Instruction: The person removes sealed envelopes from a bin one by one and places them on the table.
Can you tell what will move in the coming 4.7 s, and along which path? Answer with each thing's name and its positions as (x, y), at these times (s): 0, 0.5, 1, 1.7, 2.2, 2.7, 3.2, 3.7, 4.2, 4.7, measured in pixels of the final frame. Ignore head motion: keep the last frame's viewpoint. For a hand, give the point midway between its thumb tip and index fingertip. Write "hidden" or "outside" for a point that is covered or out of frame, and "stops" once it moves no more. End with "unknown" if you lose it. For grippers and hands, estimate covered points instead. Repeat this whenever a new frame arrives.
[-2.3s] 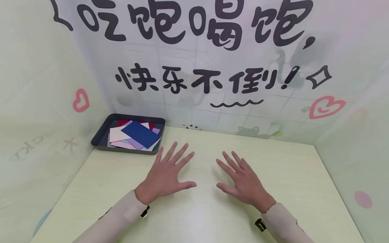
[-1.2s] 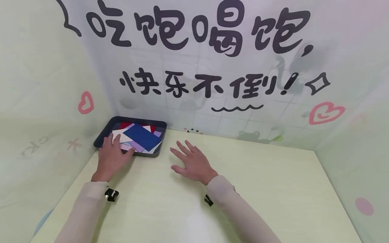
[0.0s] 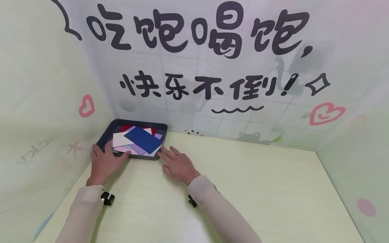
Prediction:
dark gray tray: (131, 139) (135, 140) (143, 144) (153, 148) (164, 152) (172, 157) (179, 162) (190, 170) (203, 179) (210, 186)
dark blue envelope: (143, 140) (146, 141) (153, 144) (162, 149) (172, 153) (179, 158) (186, 164) (198, 171) (210, 180) (218, 187)
cream envelope: (125, 138) (128, 140) (135, 142) (144, 146) (153, 150) (160, 155) (167, 161) (178, 168) (189, 177) (196, 183)
purple envelope: (139, 149) (142, 150) (149, 155) (158, 159) (169, 163) (175, 169) (184, 176) (195, 184) (209, 193) (217, 202)
left hand: (115, 146) (115, 148) (116, 151) (125, 155) (137, 155) (144, 161) (151, 167) (161, 173) (169, 182) (176, 189)
right hand: (156, 159) (159, 160) (165, 162) (173, 166) (184, 171) (190, 179) (198, 186) (210, 195) (224, 206) (232, 215)

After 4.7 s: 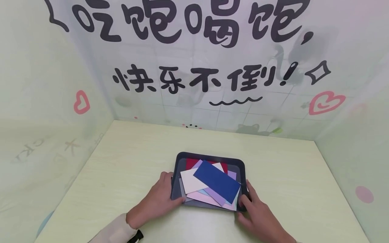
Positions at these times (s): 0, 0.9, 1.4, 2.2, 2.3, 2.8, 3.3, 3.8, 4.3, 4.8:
dark gray tray: (209, 182) (211, 189) stops
dark blue envelope: (217, 182) (219, 189) (219, 190) (219, 190) (219, 190) (218, 188) (218, 188) (218, 188) (217, 187) (218, 184)
cream envelope: (195, 179) (197, 186) stops
left hand: (174, 185) (174, 193) (172, 188) (170, 176) stops
right hand: (233, 209) (237, 218) (233, 215) (215, 181) (211, 180) (204, 188) (203, 190) (203, 189) (203, 188) (204, 186)

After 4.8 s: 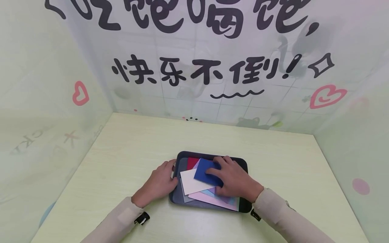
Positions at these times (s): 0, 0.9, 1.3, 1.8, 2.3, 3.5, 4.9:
dark blue envelope: (219, 178) (222, 168) (225, 163) (231, 156) (238, 150) (247, 147) (249, 148)
right hand: (205, 179) (210, 170) (214, 164) (220, 157) (226, 151) (235, 144) (238, 144)

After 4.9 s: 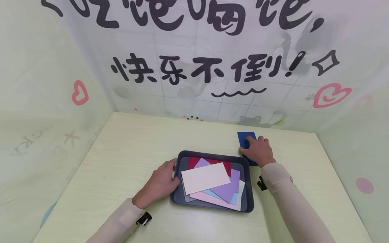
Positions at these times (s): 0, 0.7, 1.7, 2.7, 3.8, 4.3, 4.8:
right hand: (239, 143) (239, 143) (237, 143) (205, 171) (198, 185) stops

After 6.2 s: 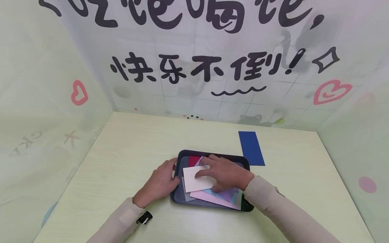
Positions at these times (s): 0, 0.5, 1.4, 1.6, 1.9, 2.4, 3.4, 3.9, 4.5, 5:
cream envelope: (207, 177) (209, 173) (223, 156) (226, 154) (234, 150) (246, 144) (270, 144) (272, 146) stops
right hand: (198, 182) (200, 178) (214, 161) (218, 159) (226, 154) (238, 146) (259, 142) stops

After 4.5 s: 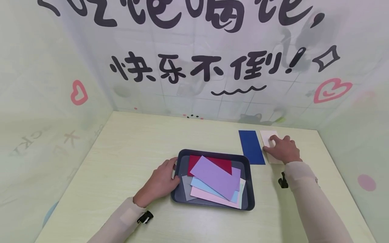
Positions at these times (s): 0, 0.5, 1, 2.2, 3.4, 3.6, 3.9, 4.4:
right hand: (261, 144) (261, 143) (248, 139) (205, 163) (199, 178) stops

